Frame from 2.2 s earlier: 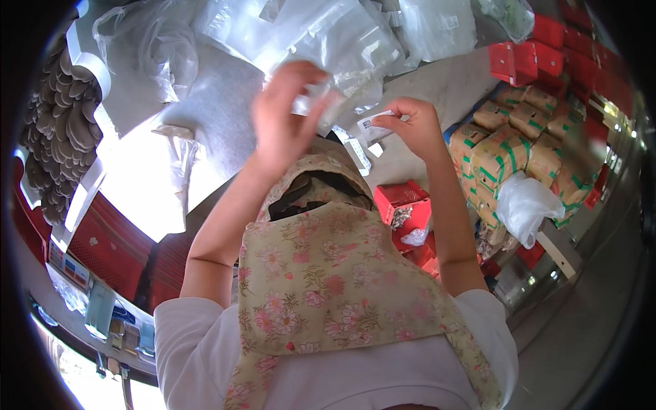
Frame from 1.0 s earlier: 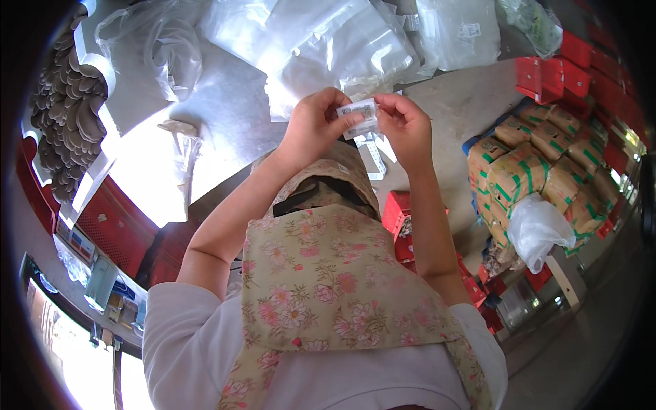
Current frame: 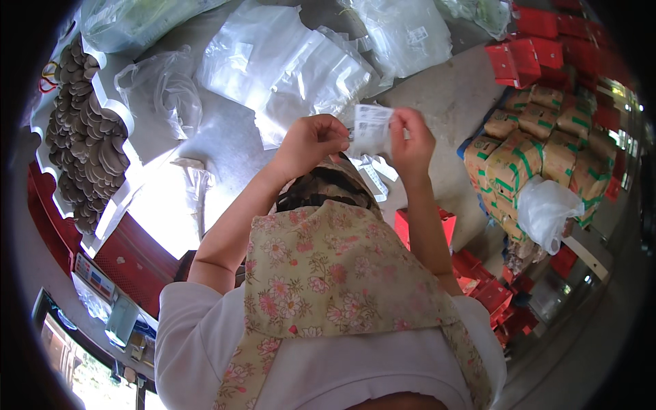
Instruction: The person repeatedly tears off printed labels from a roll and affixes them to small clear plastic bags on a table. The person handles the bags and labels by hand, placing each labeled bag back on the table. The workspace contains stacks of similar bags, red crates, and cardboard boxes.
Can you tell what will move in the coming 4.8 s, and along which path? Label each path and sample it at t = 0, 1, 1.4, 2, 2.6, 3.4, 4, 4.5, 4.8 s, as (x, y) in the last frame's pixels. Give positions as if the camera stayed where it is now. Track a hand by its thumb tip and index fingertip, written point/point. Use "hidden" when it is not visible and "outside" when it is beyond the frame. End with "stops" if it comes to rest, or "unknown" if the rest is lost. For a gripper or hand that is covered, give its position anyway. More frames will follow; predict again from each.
white printed label strip: (371, 129) (374, 142) (370, 147) (358, 156) (360, 162) (359, 151) (366, 150) (346, 139) (354, 138)
small clear plastic bag: hidden hidden hidden hidden (317, 96) (317, 96) (296, 89) (255, 58) (255, 58)
left hand: (346, 144)/(345, 134) (369, 150)/(375, 154) (365, 143)/(367, 138) (355, 150)/(353, 142) (347, 152)/(345, 150) (306, 107)/(304, 90) (260, 91)/(259, 93) (335, 129)/(333, 125) (313, 99)/(305, 98)
right hand: (393, 115)/(394, 111) (397, 139)/(390, 121) (395, 139)/(381, 125) (379, 154)/(374, 137) (378, 156)/(371, 149) (373, 155)/(368, 145) (377, 144)/(370, 137) (360, 132)/(361, 128) (367, 134)/(370, 131)

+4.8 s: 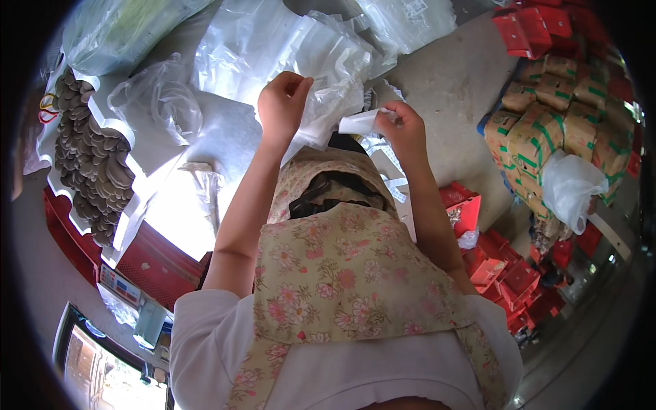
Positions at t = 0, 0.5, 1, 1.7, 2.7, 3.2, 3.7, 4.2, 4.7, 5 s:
white printed label strip: (362, 123) (398, 120) (391, 116) (377, 114) (377, 144) (377, 155) (387, 159) (376, 168) (359, 163) (354, 139)
small clear plastic bag: (320, 74) (320, 74) (315, 77) (246, 55) hidden hidden hidden hidden hidden hidden
left hand: (313, 87)/(305, 87) (306, 116)/(300, 107) (296, 100)/(293, 99) (368, 120)/(361, 95) (377, 145)/(371, 143) (376, 125)/(386, 144) (381, 169)/(379, 148) (374, 173)/(367, 152) (352, 160)/(345, 147) (346, 140)/(342, 130)
right hand: (375, 118)/(378, 114) (404, 117)/(402, 105) (400, 111)/(399, 91) (384, 116)/(397, 87) (371, 141)/(362, 140) (391, 154)/(386, 144) (397, 162)/(402, 151) (384, 164)/(381, 156) (374, 150)/(370, 144) (367, 132)/(361, 125)

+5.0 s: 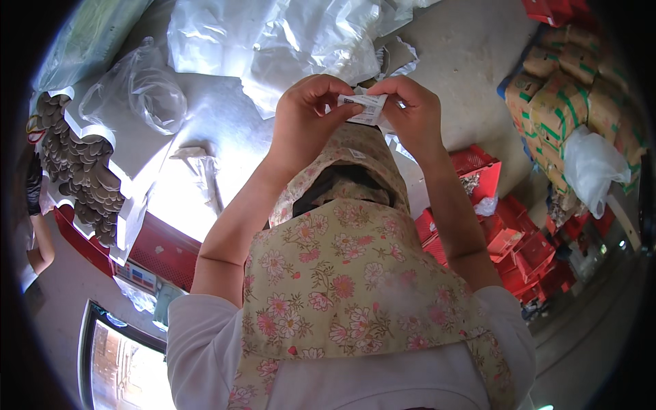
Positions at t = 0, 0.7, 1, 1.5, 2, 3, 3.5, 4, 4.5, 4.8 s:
white printed label strip: (364, 109) (393, 106) (383, 103) (318, 77) (373, 86) (369, 73) (326, 73) (386, 70) (326, 75) (380, 82)
small clear plastic bag: (311, 46) (311, 46) (315, 42) (221, 51) (217, 44) hidden hidden hidden hidden hidden
small clear plastic bag: hidden hidden hidden hidden hidden (325, 40) (227, 43) (218, 38) hidden hidden
small clear plastic bag: hidden hidden hidden hidden hidden hidden (303, 48) (319, 33) (212, 29) (212, 29)
left hand: (355, 111)/(349, 98) (302, 67)/(285, 53) (305, 81)/(301, 78) (189, 77)/(174, 74) (306, 78)/(308, 70) (313, 77)/(312, 67) (198, 68)/(180, 61) (310, 75)/(308, 69) (261, 66)/(254, 53) (315, 78)/(311, 70)
right hand: (380, 99)/(373, 92) (409, 90)/(404, 84) (402, 96)/(395, 90) (317, 47)/(314, 43) (376, 65)/(388, 63) (368, 52)/(374, 46) (321, 46)/(321, 42) (384, 55)/(383, 50) (322, 42)/(325, 36) (381, 65)/(386, 60)

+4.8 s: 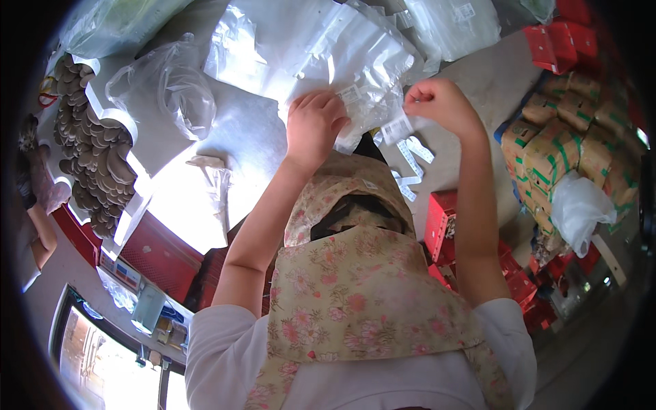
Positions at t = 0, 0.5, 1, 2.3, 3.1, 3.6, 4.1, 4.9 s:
white printed label strip: (402, 126) (347, 108) (390, 121) (412, 127) (362, 109) (393, 138) (363, 109) (362, 111)
small clear plastic bag: (351, 67) (266, 39) (268, 35) hidden hidden hidden hidden hidden
small clear plastic bag: hidden hidden hidden hidden (345, 63) (339, 70) (263, 40) hidden
left hand: (343, 113)/(341, 105) (251, 77)/(236, 61) (346, 116)/(344, 104) (346, 112)/(344, 107) (343, 110)/(344, 98) (325, 92)/(325, 91) (346, 114)/(347, 98) (344, 112)/(344, 96)
right hand: (405, 110)/(410, 107) (354, 80)/(353, 77) (393, 103)/(398, 100) (422, 122)/(421, 118) (370, 91)/(384, 90) (393, 113)/(388, 110) (373, 94)/(382, 88) (363, 88)/(371, 84)

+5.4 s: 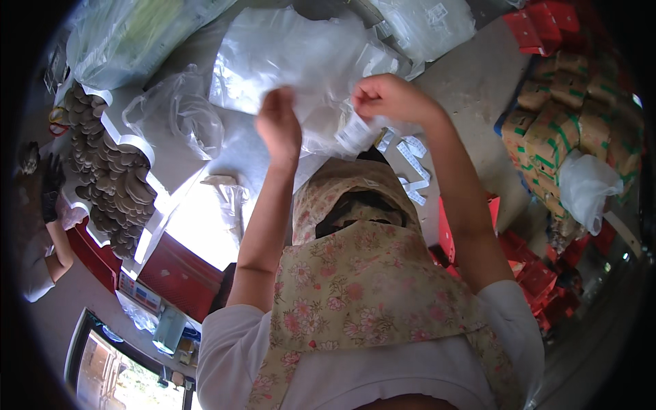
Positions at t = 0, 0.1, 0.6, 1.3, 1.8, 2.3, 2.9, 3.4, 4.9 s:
white printed label strip: (356, 131) (353, 119) (394, 138) (386, 134) (356, 123) (351, 119) (379, 135) (400, 127) (397, 120)
small clear plastic bag: (302, 72) (269, 59) (262, 64) hidden hidden hidden hidden hidden hidden
small clear plastic bag: hidden hidden hidden hidden (337, 74) (275, 60) (261, 62) hidden hidden
small clear plastic bag: hidden hidden hidden hidden hidden (331, 87) (321, 89) (265, 65) hidden
left hand: (289, 97)/(289, 97) (264, 100)/(252, 92) (337, 114)/(336, 112) (342, 120)/(339, 113) (344, 127)/(336, 107) (269, 98)/(255, 89) (292, 101)/(289, 99) (348, 128)/(345, 116) (348, 129)/(345, 117)
right hand: (361, 114)/(363, 110) (350, 99)/(353, 95) (392, 121)/(397, 118) (390, 117)/(389, 113) (363, 103)/(372, 97) (347, 99)/(352, 95) (375, 119)/(376, 115) (397, 110)/(399, 108) (408, 108)/(407, 103)

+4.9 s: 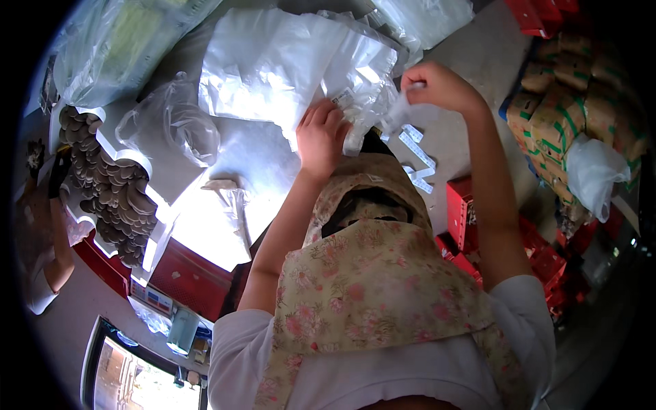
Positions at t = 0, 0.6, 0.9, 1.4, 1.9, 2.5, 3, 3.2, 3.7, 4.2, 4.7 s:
white printed label strip: (396, 113) (397, 148) (403, 154) (354, 137) (403, 121) (393, 124) (373, 143) (393, 161) (356, 116) (377, 147) (355, 113)
small clear plastic bag: hidden hidden hidden hidden hidden (342, 85) (330, 91) (272, 67) (262, 67) hidden hidden
small clear plastic bag: hidden hidden hidden hidden hidden hidden hidden (344, 99) (344, 99) (339, 82) (272, 66)
left hand: (346, 124)/(342, 112) (292, 99)/(268, 83) (300, 103)/(291, 94) (294, 114)/(298, 105) (344, 125)/(343, 116) (341, 122)/(338, 121) (314, 113)/(314, 111) (244, 108)/(244, 107) (343, 121)/(341, 113) (315, 109)/(317, 109) (336, 120)/(337, 112)
right hand: (406, 99)/(406, 94) (409, 138)/(398, 131) (414, 146)/(404, 139) (357, 121)/(352, 116) (415, 107)/(419, 104) (401, 107)/(394, 101) (375, 130)/(351, 118) (386, 147)/(373, 145) (368, 100)/(378, 94) (368, 126)/(363, 131) (362, 95)/(368, 89)

